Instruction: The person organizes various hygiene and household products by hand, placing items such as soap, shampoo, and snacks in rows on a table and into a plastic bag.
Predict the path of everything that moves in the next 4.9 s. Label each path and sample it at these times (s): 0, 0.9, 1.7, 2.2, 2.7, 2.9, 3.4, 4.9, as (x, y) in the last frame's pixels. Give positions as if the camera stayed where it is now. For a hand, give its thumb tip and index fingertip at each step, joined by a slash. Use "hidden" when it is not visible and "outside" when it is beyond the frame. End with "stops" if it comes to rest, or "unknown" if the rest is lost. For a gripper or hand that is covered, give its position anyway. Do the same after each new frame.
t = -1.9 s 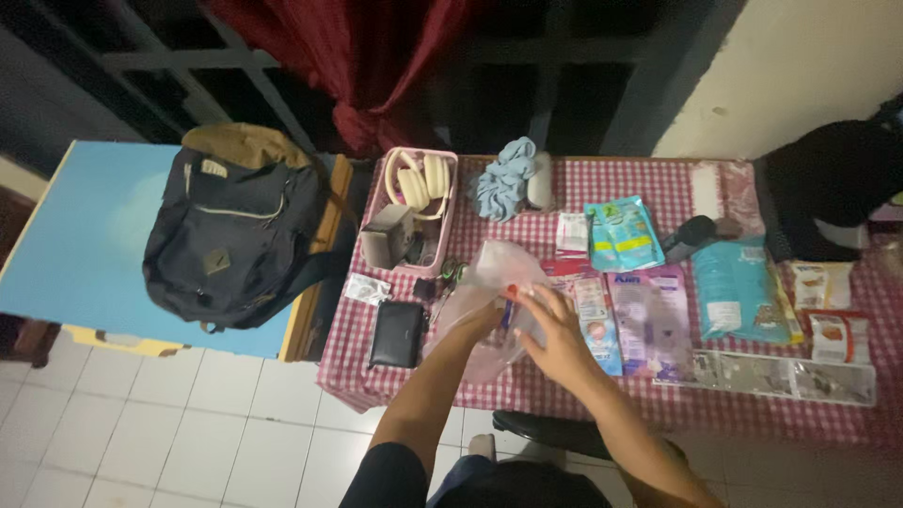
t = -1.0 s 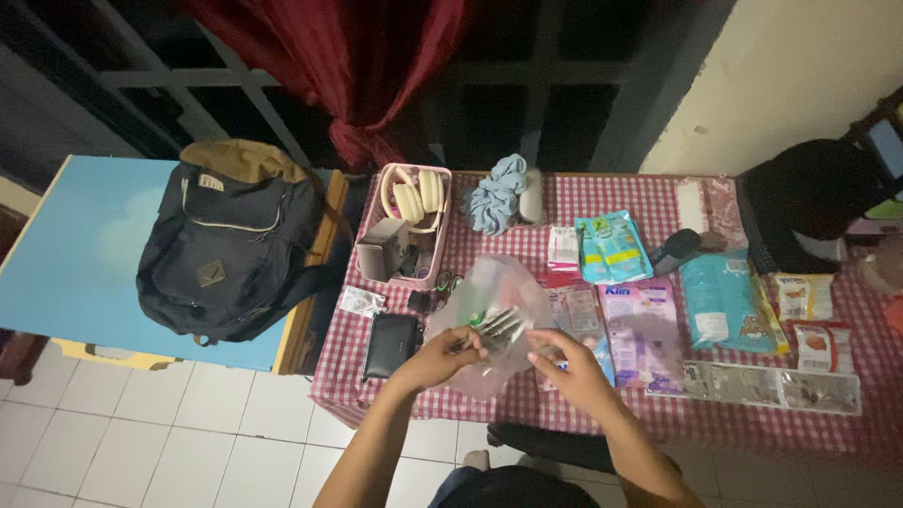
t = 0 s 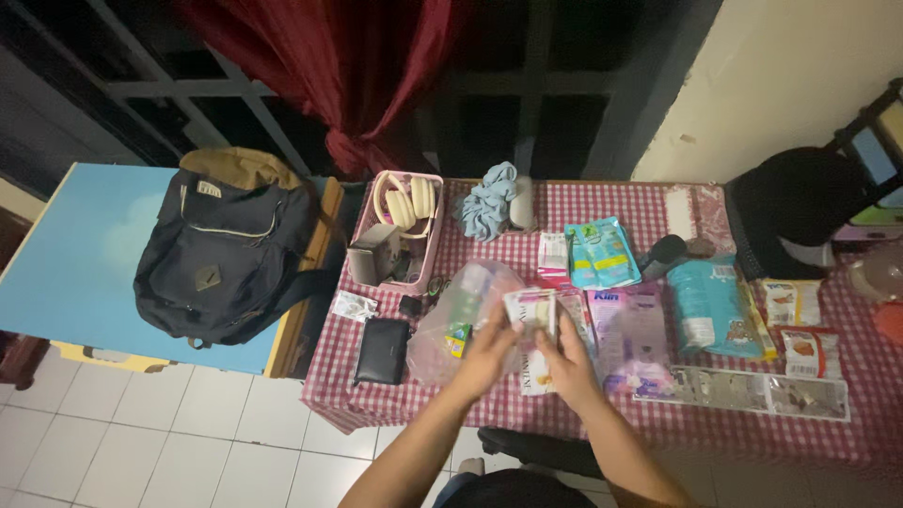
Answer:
translucent plastic bag: (459, 319) (459, 319) (459, 319) (480, 311) (478, 315) (474, 309) (475, 312) (466, 319)
bunch of white shampoo sachets: (533, 333) (514, 241) (521, 251) (514, 252) stops
salmon-pink soap bar: (499, 293) (499, 293) (499, 293) (499, 293) (499, 293) (499, 293) (501, 292) (558, 332)
left hand: (517, 329)/(512, 300) (508, 232)/(499, 218) (515, 244)/(512, 218) (457, 319)/(455, 304) (457, 328)/(451, 311) (499, 336)/(499, 321) (513, 321)/(514, 313) (417, 316)/(422, 298)
right hand: (541, 336)/(548, 300) (582, 338)/(589, 310) (571, 369)/(570, 351) (491, 360)/(485, 342) (504, 287)/(508, 239) (501, 315)/(502, 269) (525, 385)/(535, 338) (570, 339)/(567, 331)

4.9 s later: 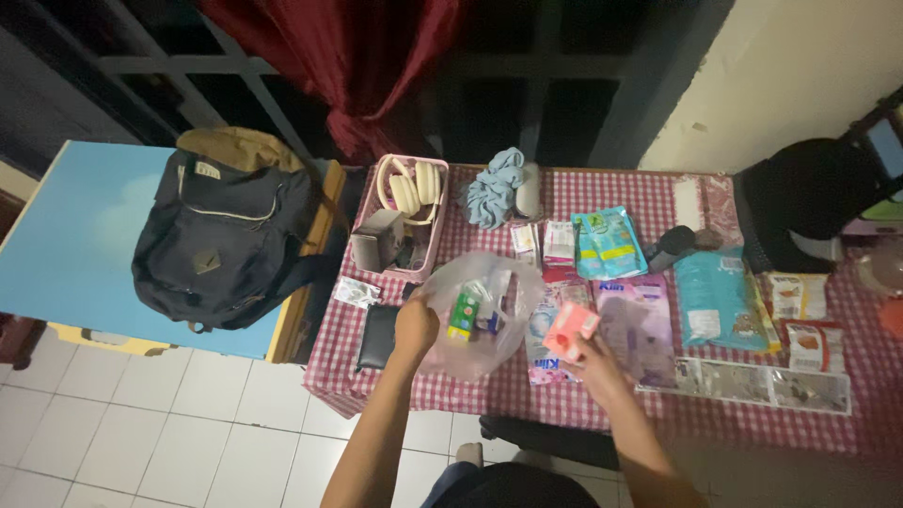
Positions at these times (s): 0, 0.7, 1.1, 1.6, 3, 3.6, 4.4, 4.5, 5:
translucent plastic bag: (477, 313) (447, 341) (433, 337) (432, 343) (420, 343) (460, 347) (431, 334) stops
salmon-pink soap bar: (570, 329) (514, 277) (502, 253) stops
green toothpaste box: (464, 313) (464, 313) (464, 313) (454, 335) (460, 333) (559, 425) (539, 335) (532, 333) (513, 322)
left hand: (426, 309)/(431, 291) (405, 354)/(402, 311) (424, 357)/(431, 337) (452, 355)/(449, 352) (464, 387)/(442, 345) (473, 342)/(437, 308) (537, 376)/(524, 351) (530, 369)/(523, 349) (511, 350)/(503, 347)
right hand: (580, 335)/(576, 327) (507, 282)/(505, 283) (517, 264)/(514, 266) (488, 354)/(470, 355) (459, 355)/(461, 342) (570, 435)/(568, 423) (546, 354)/(537, 348) (539, 356)/(536, 345) (578, 384)/(568, 378)

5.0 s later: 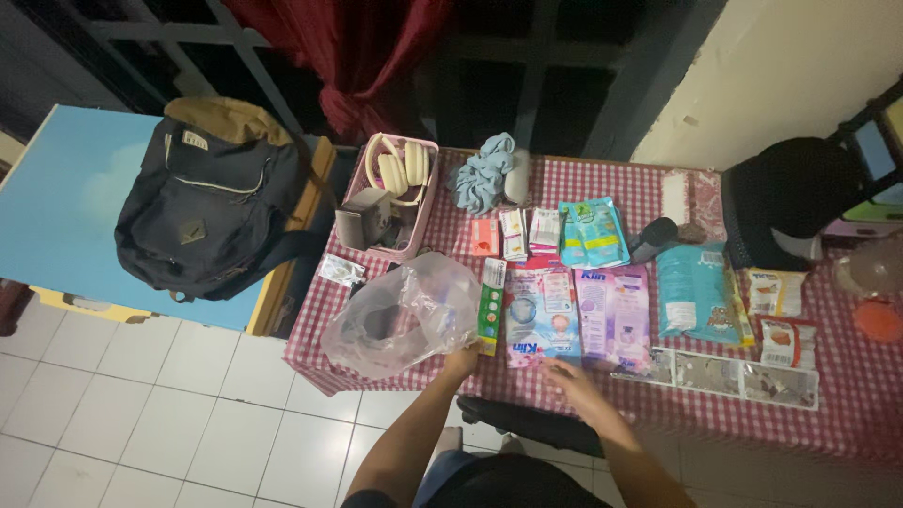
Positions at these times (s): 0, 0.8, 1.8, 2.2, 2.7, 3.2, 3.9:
left hand: (485, 333)/(478, 330) (494, 352)/(491, 330) (494, 380)/(497, 371) (398, 338)/(407, 324) (442, 308)/(447, 295) (445, 313)/(446, 295) (387, 362)/(399, 334)
right hand: (548, 369)/(540, 363) (544, 385)/(546, 342) (523, 364)/(522, 346) (437, 381)/(436, 342) (394, 362)/(399, 314) (374, 375)/(378, 324) (422, 345)/(430, 305)

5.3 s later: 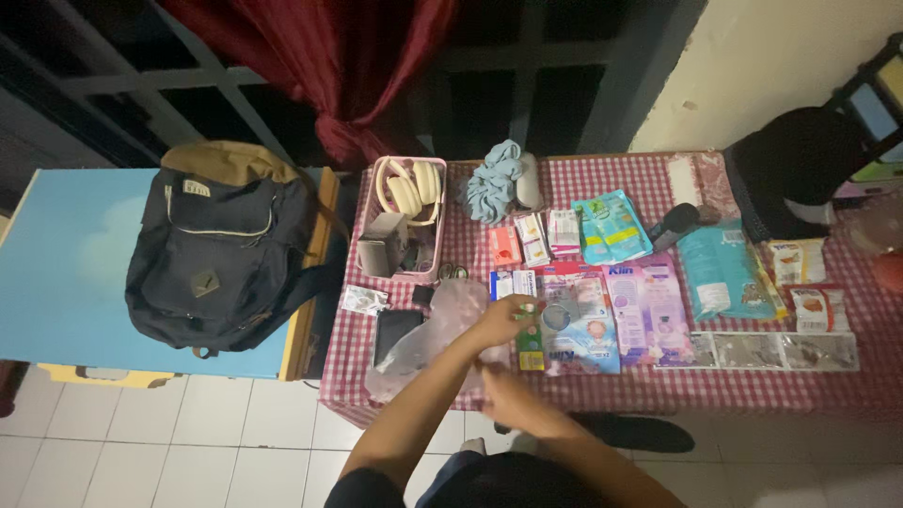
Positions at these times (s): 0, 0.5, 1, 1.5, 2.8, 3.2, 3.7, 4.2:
translucent plastic bag: (435, 339) (458, 328) (452, 327) (450, 355) (451, 409) (441, 410) (463, 334) (488, 321)
left hand: (535, 322)/(543, 304) (467, 336)/(472, 318) (473, 353)/(468, 336) (464, 384)/(465, 365) (503, 334)/(500, 332) (494, 337)/(491, 316) (466, 317)/(456, 305) (458, 314)/(453, 302)
right hand: (477, 400)/(471, 360) (480, 342)/(492, 288) (482, 364)/(481, 330) (484, 377)/(473, 351) (482, 420)/(476, 385) (487, 385)/(483, 373) (468, 334)/(478, 294) (547, 318)/(558, 289)

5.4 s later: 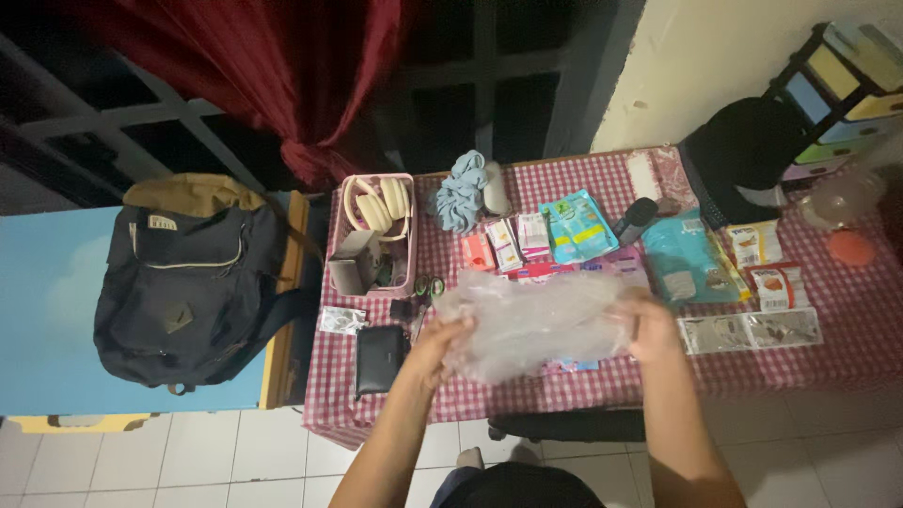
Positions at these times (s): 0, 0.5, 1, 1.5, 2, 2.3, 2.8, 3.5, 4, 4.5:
translucent plastic bag: (536, 325) (569, 318) (573, 314) (588, 302) (573, 314) (566, 320) (531, 333) (448, 348) (458, 346) (457, 353)
pink and blue Klin detergent pack: (571, 361) (571, 361) (571, 361) (571, 361) (571, 361) (571, 361) (571, 361) (562, 319) stops
left hand: (469, 323)/(471, 306) (520, 337)/(487, 279) (522, 319)/(547, 310) (504, 327)/(526, 290) (512, 319)/(496, 289) (488, 342)/(491, 305) (471, 350)/(466, 308) (432, 375)/(392, 349) (451, 401)/(412, 354) (442, 388)/(413, 365)
right hand: (627, 301)/(625, 291) (662, 284)/(641, 270) (617, 302)/(617, 288) (624, 295)/(649, 287) (619, 308)/(622, 290) (626, 304)/(609, 289) (575, 324)/(575, 300) (556, 349)/(565, 327) (574, 335)/(597, 327) (575, 324)/(578, 315)

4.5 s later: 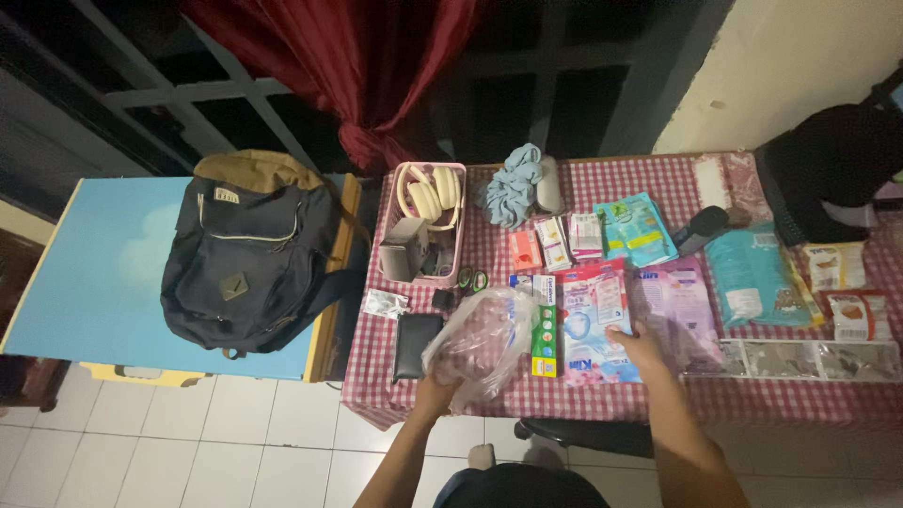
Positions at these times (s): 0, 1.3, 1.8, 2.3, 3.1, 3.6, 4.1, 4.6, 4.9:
translucent plastic bag: (481, 344) (462, 305) (513, 314) (531, 314) (549, 327) (563, 332) (588, 325) (601, 336) (603, 336)
pink and blue Klin detergent pack: (598, 323) (515, 411) (508, 361) (521, 356) (551, 332) (573, 323) (603, 320) (628, 325) (637, 323)
left hand: (464, 378)/(437, 352) (444, 360)/(449, 319) (481, 384)/(472, 333) (497, 384)/(486, 351) (480, 300)/(475, 290) (498, 299)/(507, 307) (524, 336)/(558, 341) (582, 371)/(580, 358) (578, 367)/(573, 364)
right hand: (604, 327)/(608, 319) (521, 372)/(514, 366) (548, 321)/(526, 325) (560, 318)/(542, 320) (566, 336)/(563, 344) (581, 334)/(576, 334) (613, 327)/(607, 320) (614, 341)/(622, 337) (641, 329)/(647, 307)

